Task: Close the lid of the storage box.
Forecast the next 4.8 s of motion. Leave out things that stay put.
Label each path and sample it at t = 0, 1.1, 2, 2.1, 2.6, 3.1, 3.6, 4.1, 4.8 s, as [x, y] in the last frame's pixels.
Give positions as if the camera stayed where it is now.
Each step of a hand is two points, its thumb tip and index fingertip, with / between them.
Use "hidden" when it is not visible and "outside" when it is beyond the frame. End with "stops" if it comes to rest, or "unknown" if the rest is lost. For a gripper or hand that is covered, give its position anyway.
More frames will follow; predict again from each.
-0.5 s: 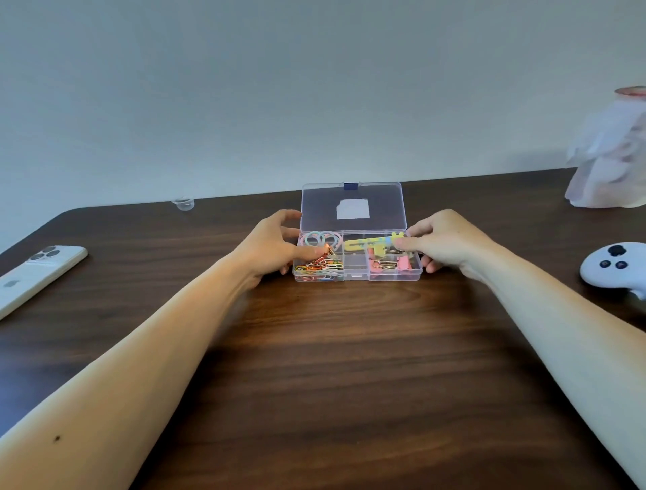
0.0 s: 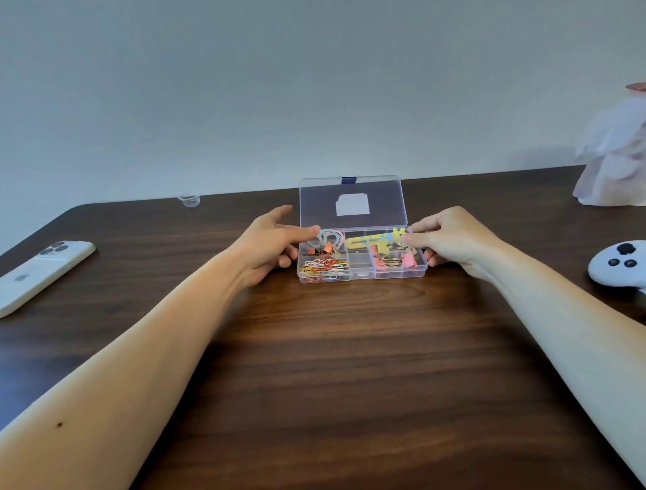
clear plastic storage box with blue latch: [360, 247] [359, 256] [359, 258] [358, 258] [359, 259] [358, 259] [358, 260] stops
left hand: [317, 231]/[292, 208] [316, 241]/[313, 236] [349, 252]/[352, 232] [350, 256]/[352, 232] [361, 281]/[352, 234] [362, 278]/[362, 238] [362, 282]/[365, 240] [364, 291]/[367, 243] [342, 286]/[350, 244]
right hand: [400, 237]/[403, 232] [400, 226]/[401, 239] [370, 250]/[364, 227] [369, 249]/[364, 226] [370, 249]/[365, 226] [371, 249]/[366, 227] [370, 248]/[365, 229] [372, 247]/[365, 227] [365, 290]/[347, 247]

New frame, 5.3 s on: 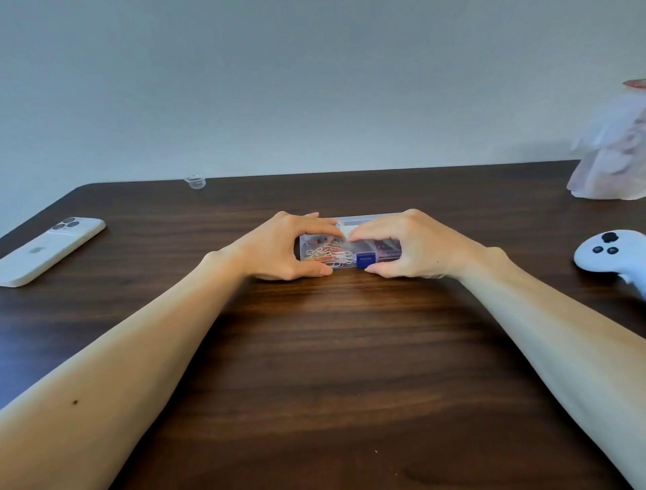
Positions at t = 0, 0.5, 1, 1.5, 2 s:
left hand: [332, 266]/[345, 232] [330, 255]/[342, 227] [329, 243]/[340, 222] [335, 255]/[344, 226] [326, 251]/[336, 217]
right hand: [369, 265]/[347, 234] [366, 262]/[344, 232] [364, 255]/[343, 230] [376, 258]/[371, 257] [365, 227]/[358, 223]

